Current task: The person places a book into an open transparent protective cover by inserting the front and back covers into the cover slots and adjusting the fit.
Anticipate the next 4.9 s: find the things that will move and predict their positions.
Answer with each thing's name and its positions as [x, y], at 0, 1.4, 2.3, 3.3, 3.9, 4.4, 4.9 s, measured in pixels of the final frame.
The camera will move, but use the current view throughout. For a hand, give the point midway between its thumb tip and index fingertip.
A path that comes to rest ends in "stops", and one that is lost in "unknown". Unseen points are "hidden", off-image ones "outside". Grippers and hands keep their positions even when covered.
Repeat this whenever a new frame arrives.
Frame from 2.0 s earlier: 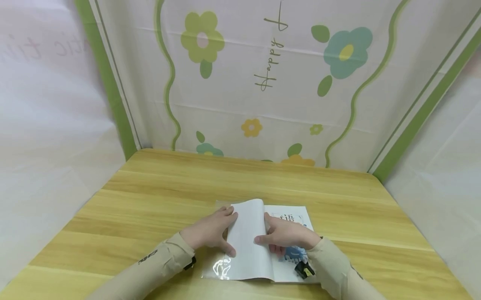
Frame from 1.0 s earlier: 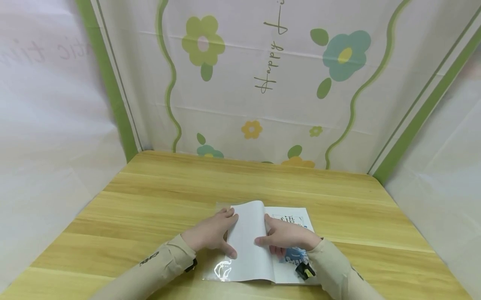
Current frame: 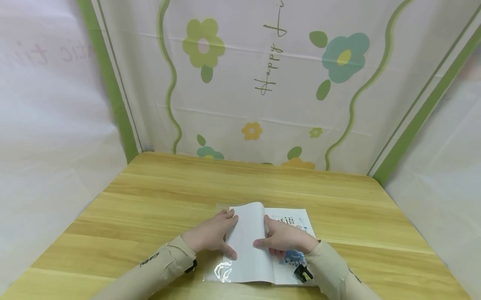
right hand: [257, 236] [258, 234] [256, 235] [258, 230] [258, 223] stops

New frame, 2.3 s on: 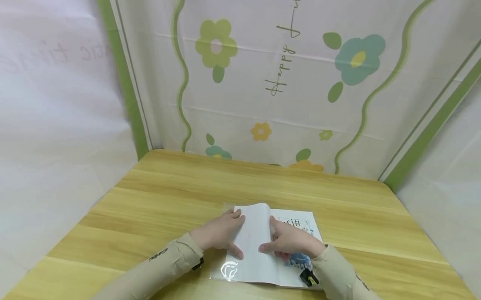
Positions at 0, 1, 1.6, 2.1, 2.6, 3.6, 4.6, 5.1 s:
right hand: [263, 236] [266, 231] [265, 224] stops

